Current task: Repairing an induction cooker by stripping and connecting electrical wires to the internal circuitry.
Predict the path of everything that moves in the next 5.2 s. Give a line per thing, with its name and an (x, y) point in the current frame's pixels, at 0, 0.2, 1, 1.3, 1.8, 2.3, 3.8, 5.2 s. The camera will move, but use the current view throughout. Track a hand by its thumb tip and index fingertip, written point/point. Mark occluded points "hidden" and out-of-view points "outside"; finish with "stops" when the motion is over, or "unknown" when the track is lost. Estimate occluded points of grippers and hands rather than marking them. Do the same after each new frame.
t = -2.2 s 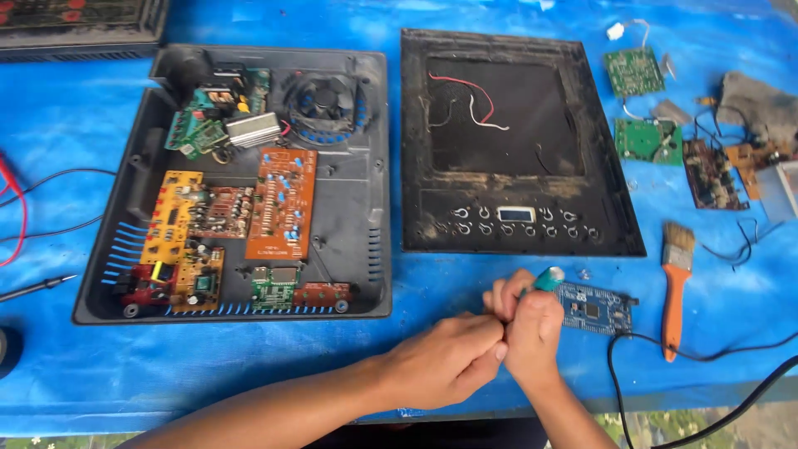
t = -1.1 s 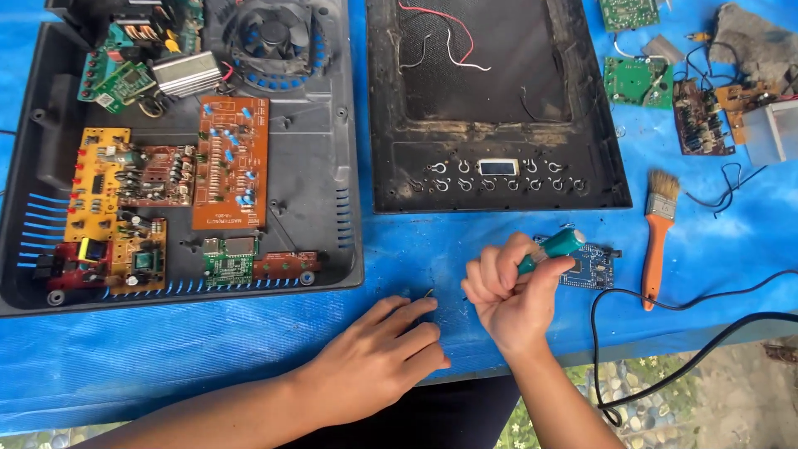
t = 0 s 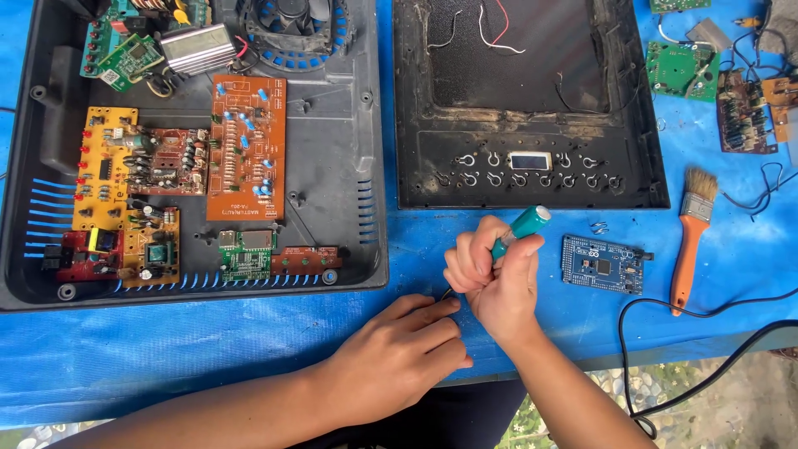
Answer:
teal-handled tester screwdriver: (509, 239) (504, 239) (482, 246) (482, 250) (485, 248) (490, 248) (487, 240) (488, 240)
left hand: (472, 366)/(446, 358) (469, 365)/(446, 356) (458, 348)/(447, 359) (453, 342)/(446, 357) (454, 340)/(449, 354) (453, 342)/(452, 354) (457, 338)/(452, 355) (457, 335)/(450, 356)
right hand: (533, 241)/(484, 273) (525, 246)/(479, 274) (486, 261)/(459, 280) (485, 266)/(460, 282) (492, 263)/(463, 277) (495, 262)/(466, 278) (496, 253)/(466, 272) (496, 252)/(465, 270)

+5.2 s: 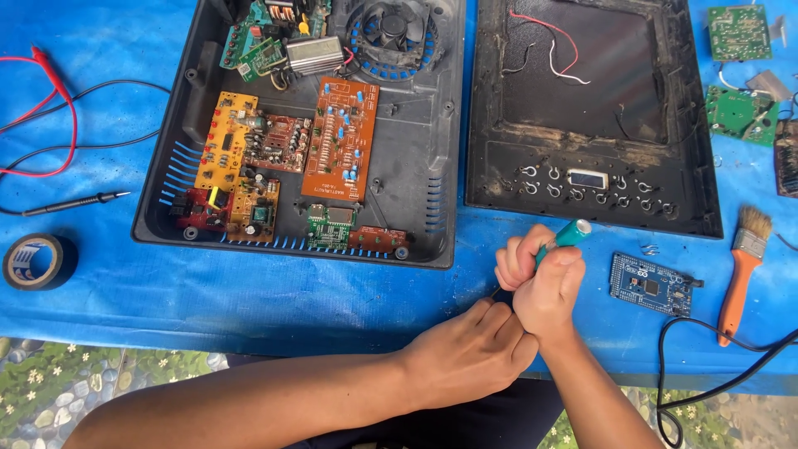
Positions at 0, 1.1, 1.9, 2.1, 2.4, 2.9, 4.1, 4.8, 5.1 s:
teal-handled tester screwdriver: (556, 244) (536, 278) (369, 259) (393, 213) (509, 268) (532, 172) (510, 218) (502, 223) (534, 213)
short yellow wire: hidden (465, 313) outside (358, 382) (425, 286) hidden (467, 165) (460, 169) (481, 164)
left hand: (510, 335)/(501, 354) (473, 377)/(448, 369) outside outside/(334, 439) (381, 362)/(403, 340) (508, 149)/(508, 153) (450, 152)/(454, 159) (449, 170)/(446, 166) (440, 155)/(439, 151)
right hand: (567, 253)/(527, 273) (512, 286)/(507, 275) (343, 282)/(372, 277) (363, 229)/(335, 254) (447, 262)/(418, 264) (481, 154)/(519, 215) (474, 176)/(473, 173) (472, 175)/(466, 167) (495, 162)/(486, 161)

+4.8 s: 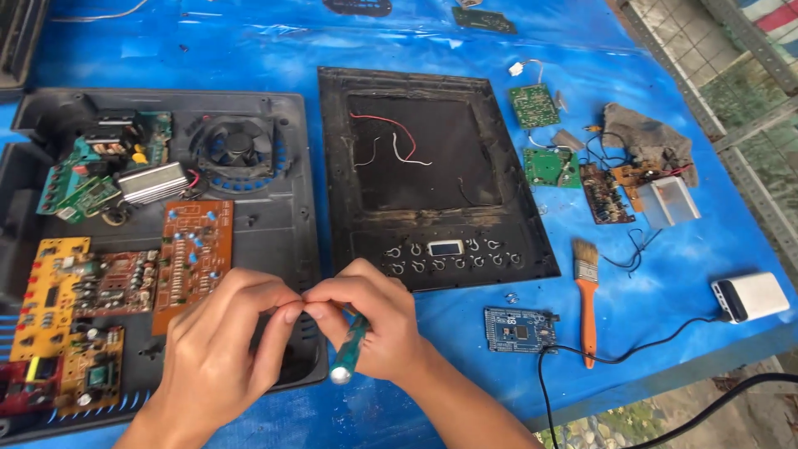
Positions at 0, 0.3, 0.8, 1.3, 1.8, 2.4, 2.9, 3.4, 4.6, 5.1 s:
teal-handled tester screwdriver: (352, 345) (378, 328) (382, 341) (377, 357) (375, 370) (365, 374) (379, 360) (382, 359) (392, 365) (387, 376)
short yellow wire: (303, 301) (322, 291) (325, 300) (322, 309) (318, 317) (308, 326) (312, 345) (312, 343) (318, 355) (321, 350)
left hand: (291, 306)/(291, 298) (268, 305)/(272, 296) (285, 307)/(262, 324) (296, 317)/(302, 317) (298, 318)/(296, 326) (289, 326)/(283, 336) (293, 349)/(289, 352) (291, 357)/(287, 354) (288, 353)/(302, 354) (305, 367)/(300, 351)
right hand: (312, 308)/(310, 296) (332, 289)/(328, 286) (334, 301)/(332, 294) (336, 313)/(341, 302) (332, 319)/(336, 308) (321, 327)/(322, 317) (323, 345)/(328, 326) (324, 341)/(329, 324) (331, 353)/(333, 333) (329, 348)/(340, 334)

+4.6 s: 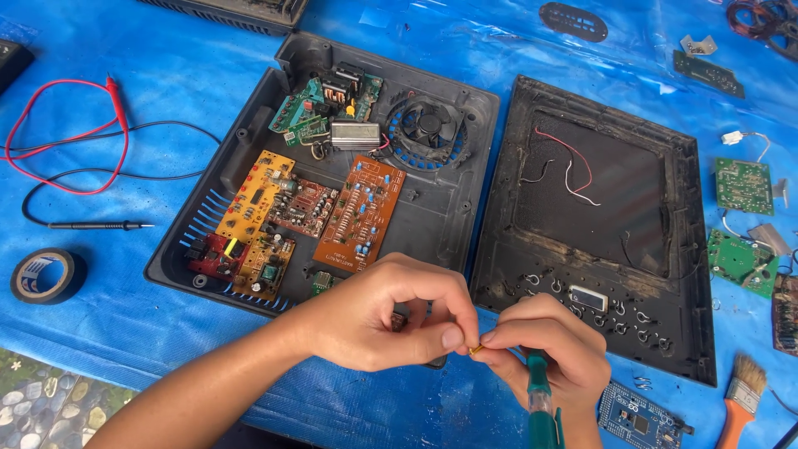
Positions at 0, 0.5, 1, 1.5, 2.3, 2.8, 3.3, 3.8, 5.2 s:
teal-handled tester screwdriver: (540, 397) (532, 405) (533, 405) (530, 404) (522, 407) (512, 405) (496, 390) (516, 387) (504, 381)
short yellow wire: (476, 350) (480, 347) (482, 344) (485, 340) (489, 342) (482, 339) (464, 321) (483, 313) (474, 311)
left hand: (467, 339)/(473, 345) (471, 357)/(474, 341) (470, 344)/(467, 339) (471, 343)/(468, 336) (474, 350)/(461, 327) (459, 329)/(453, 324) (450, 306)/(447, 312) (468, 322)/(459, 304) (457, 298)/(448, 310)
right hand: (478, 353)/(484, 336) (478, 347)/(492, 340) (481, 347)/(494, 337) (482, 342)/(496, 335) (481, 348)/(498, 337) (471, 344)/(486, 334) (473, 325)/(471, 314) (492, 319)/(493, 305) (483, 312)/(477, 304)

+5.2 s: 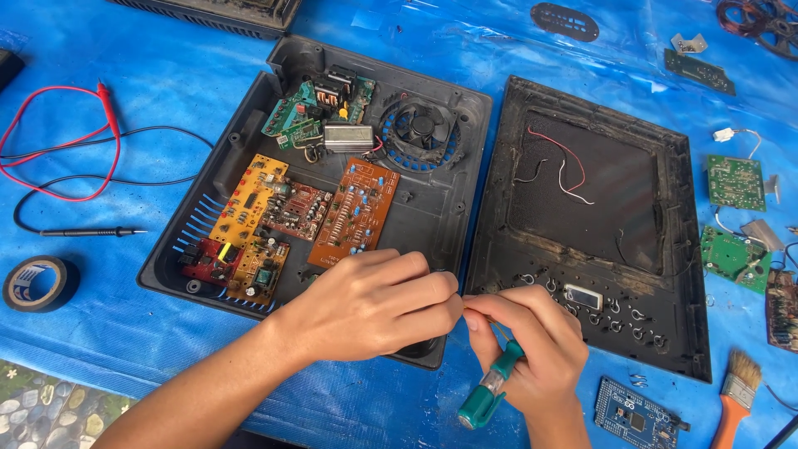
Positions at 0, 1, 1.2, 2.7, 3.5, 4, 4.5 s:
teal-handled tester screwdriver: (496, 378) (506, 391) (501, 388) (467, 384) (574, 400) (514, 358) (514, 350)
short yellow wire: (465, 309) (462, 323) (459, 320) hidden (477, 296) (491, 296) (510, 276)
left hand: (448, 297)/(439, 308) (450, 319)/(450, 315) (449, 311)/(436, 313) (443, 297)/(428, 314) (418, 271)/(413, 276) (447, 295)/(436, 299) (446, 295)/(438, 311)
right hand: (475, 310)/(469, 302) (475, 325)/(473, 316) (469, 323)/(467, 312) (453, 318)/(468, 324) (586, 344)/(579, 309) (473, 297)/(467, 295) (468, 296)/(466, 308)

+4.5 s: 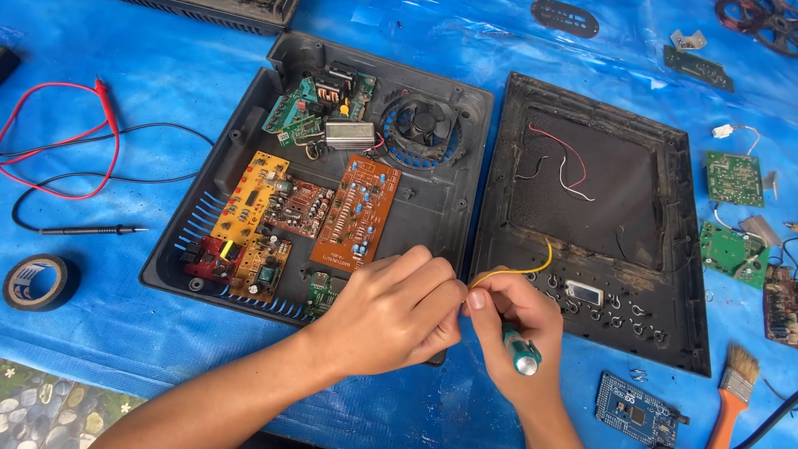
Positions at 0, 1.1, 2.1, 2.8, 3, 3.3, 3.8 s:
teal-handled tester screwdriver: (517, 345) (525, 352) (507, 351) (516, 390) (513, 391) (515, 393) (512, 403)
short yellow wire: (514, 272) (514, 289) (512, 309) (523, 345) (521, 353) (522, 362) (518, 370)
left hand: (451, 291)/(443, 307) (456, 289)/(444, 299) (451, 295)/(432, 305) (454, 327)/(446, 330) (459, 331)/(441, 331) (462, 341)/(444, 335) (463, 333)/(444, 335)
right hand: (471, 292)/(469, 304) (472, 296)/(465, 300) (461, 302)/(460, 314) (465, 334)/(459, 343) (464, 338)/(457, 346) (468, 340)/(448, 339) (471, 339)/(457, 352)

